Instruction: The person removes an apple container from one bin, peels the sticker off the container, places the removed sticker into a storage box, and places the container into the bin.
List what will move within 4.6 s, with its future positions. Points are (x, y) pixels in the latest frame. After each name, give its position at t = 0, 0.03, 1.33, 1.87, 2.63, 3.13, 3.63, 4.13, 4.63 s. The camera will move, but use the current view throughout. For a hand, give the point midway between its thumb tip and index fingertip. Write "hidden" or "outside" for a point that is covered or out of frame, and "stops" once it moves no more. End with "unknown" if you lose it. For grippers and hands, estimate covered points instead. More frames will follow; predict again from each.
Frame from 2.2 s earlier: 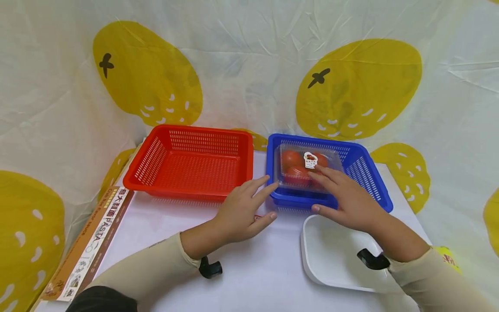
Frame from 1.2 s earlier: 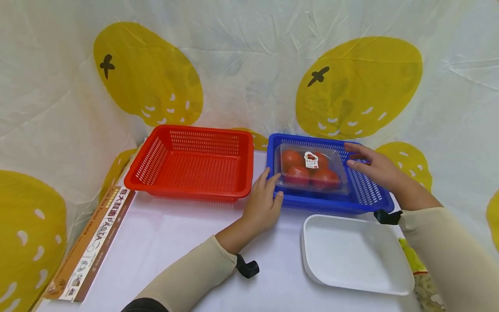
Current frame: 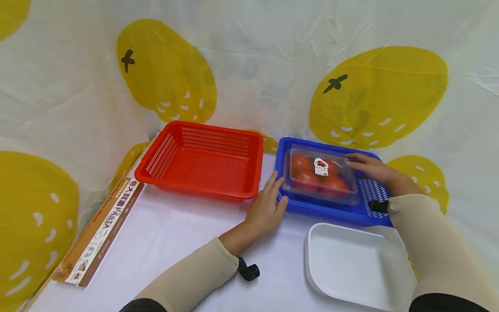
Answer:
clear plastic container of red fruit: (320, 175) (320, 175) (321, 175) (322, 173) (335, 165) (347, 165) (353, 184) (337, 204) (291, 222)
white sticker with fruit picture: (321, 167) (321, 167) (321, 168) (321, 164) (335, 155) (346, 154) (353, 171) (336, 193) (291, 211)
left hand: (291, 188) (290, 188) (291, 189) (291, 189) (291, 188) (291, 188) (295, 183) (294, 180) (254, 188)
right hand: (352, 161) (350, 161) (348, 159) (351, 155) (369, 148) (384, 146) (397, 163) (381, 181) (335, 200)

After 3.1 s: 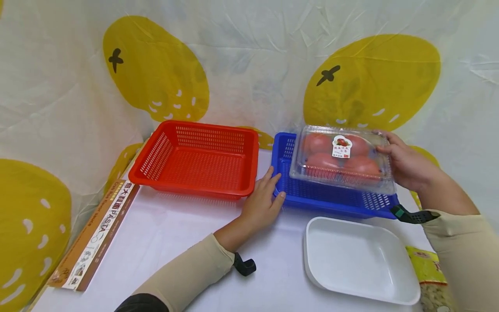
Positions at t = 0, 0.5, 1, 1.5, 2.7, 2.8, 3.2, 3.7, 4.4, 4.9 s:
clear plastic container of red fruit: (342, 159) (348, 177) (331, 198) (286, 218) (190, 241) (189, 240) (179, 237) stops
white sticker with fruit picture: (342, 147) (349, 163) (330, 187) (286, 207) (193, 231) (190, 230) (179, 227) stops
left hand: (287, 184) (291, 179) (289, 176) (249, 185) (158, 212) (156, 213) (151, 212) (153, 213) (156, 216) (157, 216)
right hand: (379, 138) (392, 155) (377, 173) (331, 194) (232, 217) (230, 217) (220, 212) (220, 213) (220, 208) (191, 222)

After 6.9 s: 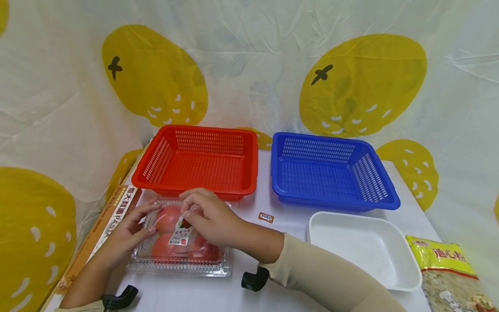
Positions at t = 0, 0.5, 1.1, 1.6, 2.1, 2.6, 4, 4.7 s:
white sticker with fruit picture: (181, 232) (229, 236) (316, 234) (344, 244) (337, 246) (331, 250) (333, 258) (333, 258)
left hand: (162, 217) (161, 217) (162, 217) (162, 217) (163, 217) (162, 217) (146, 198) (133, 178)
right hand: (186, 217) (234, 221) (324, 220) (349, 230) (343, 233) (338, 238) (324, 226) (269, 222)

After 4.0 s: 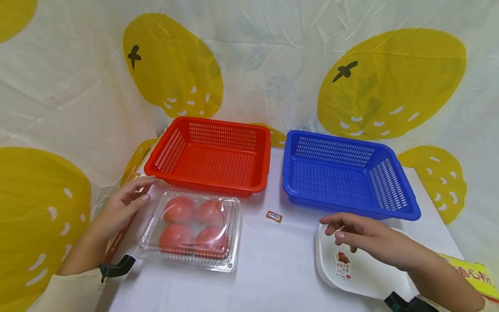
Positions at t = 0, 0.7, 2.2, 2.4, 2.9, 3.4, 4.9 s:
clear plastic container of red fruit: (193, 228) (193, 228) (191, 229) (191, 231) (199, 239) (208, 231) (204, 144)
left hand: (156, 189) (144, 168) (158, 164) stops
right hand: (335, 231) (277, 223) (230, 210) (230, 212) (239, 215) (255, 205) (237, 126)

